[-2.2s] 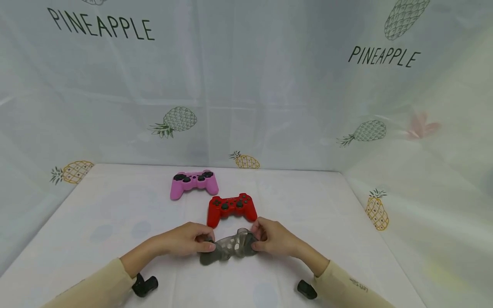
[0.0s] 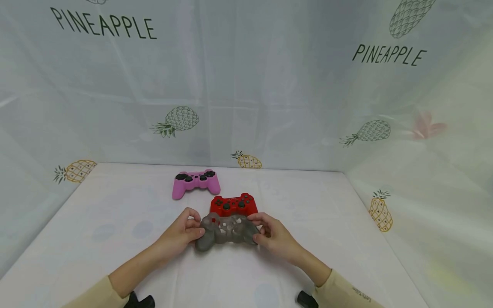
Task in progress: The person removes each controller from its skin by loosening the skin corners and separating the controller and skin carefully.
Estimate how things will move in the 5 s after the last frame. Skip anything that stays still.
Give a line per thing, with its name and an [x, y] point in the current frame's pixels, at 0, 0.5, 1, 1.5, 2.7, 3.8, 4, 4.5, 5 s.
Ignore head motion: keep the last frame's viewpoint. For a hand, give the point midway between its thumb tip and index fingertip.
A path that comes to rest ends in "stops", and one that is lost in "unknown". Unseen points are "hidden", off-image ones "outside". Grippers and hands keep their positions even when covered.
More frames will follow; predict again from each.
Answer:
translucent gray controller skin: [227, 230] [231, 225] [258, 213] [290, 223] [304, 238] stops
left hand: [202, 227] [209, 227] [239, 216] [274, 225] [289, 240] [218, 205] [211, 205] [209, 208] [213, 210]
right hand: [251, 232] [253, 232] [279, 219] [311, 229] [326, 249] [303, 216] [291, 212] [267, 207] [255, 209]

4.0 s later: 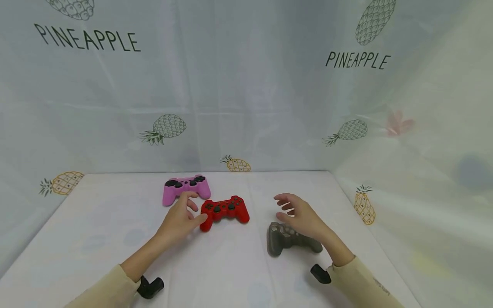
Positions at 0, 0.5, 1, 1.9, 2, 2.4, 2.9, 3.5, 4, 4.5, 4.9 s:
red-skinned game controller: [224, 209] [224, 209] [224, 209] [224, 208] [224, 208] [232, 206] [252, 200] [276, 200] [283, 202] stops
left hand: [201, 208] [200, 211] [203, 213] [208, 217] [208, 217] [216, 212] [238, 206] [263, 204] [270, 206] stops
right hand: [278, 210] [256, 207] [244, 209] [240, 208] [240, 209] [247, 207] [269, 202] [292, 203] [299, 205] stops

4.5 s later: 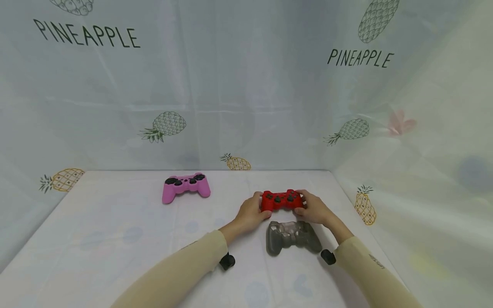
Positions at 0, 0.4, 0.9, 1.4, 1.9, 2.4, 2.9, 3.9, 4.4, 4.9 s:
left hand: [269, 205] [269, 205] [265, 205] [238, 207] [185, 183] [166, 179] [164, 181] [167, 184] [167, 186] [166, 190]
right hand: [298, 203] [298, 203] [298, 203] [298, 198] [275, 186] [224, 185] [201, 181] [200, 181] [201, 184] [202, 187]

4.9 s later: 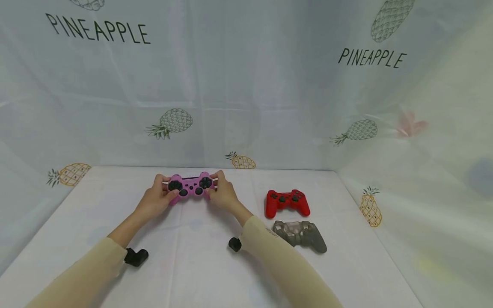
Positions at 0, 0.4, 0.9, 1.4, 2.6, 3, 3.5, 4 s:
pink-skinned black game controller: [190, 187] [195, 190] [214, 210] [220, 226] [221, 236] stops
left hand: [172, 187] [176, 191] [194, 213] [201, 229] [209, 234] [208, 236] stops
right hand: [208, 185] [214, 190] [234, 214] [244, 231] [243, 231] [234, 229] stops

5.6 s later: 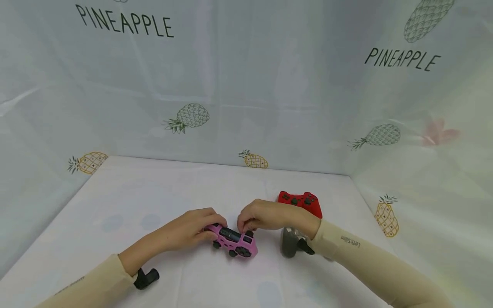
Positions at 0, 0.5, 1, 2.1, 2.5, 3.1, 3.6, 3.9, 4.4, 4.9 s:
pink-skinned black game controller: [230, 240] [230, 243] [233, 243] [236, 240] [237, 239] [238, 229] stops
left hand: [222, 236] [225, 241] [227, 243] [230, 238] [231, 237] [232, 231] stops
right hand: [243, 237] [242, 238] [251, 235] [264, 244] [260, 237] [257, 222] [255, 224] [256, 225] [265, 232] [266, 233]

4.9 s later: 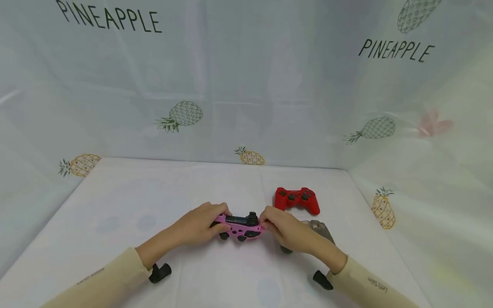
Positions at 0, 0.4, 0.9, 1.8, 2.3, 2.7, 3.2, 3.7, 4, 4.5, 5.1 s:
right hand: [264, 230] [261, 222] [257, 219] [266, 223] [269, 229] [266, 226] [262, 219] [250, 210] [241, 213] [238, 223] [240, 230]

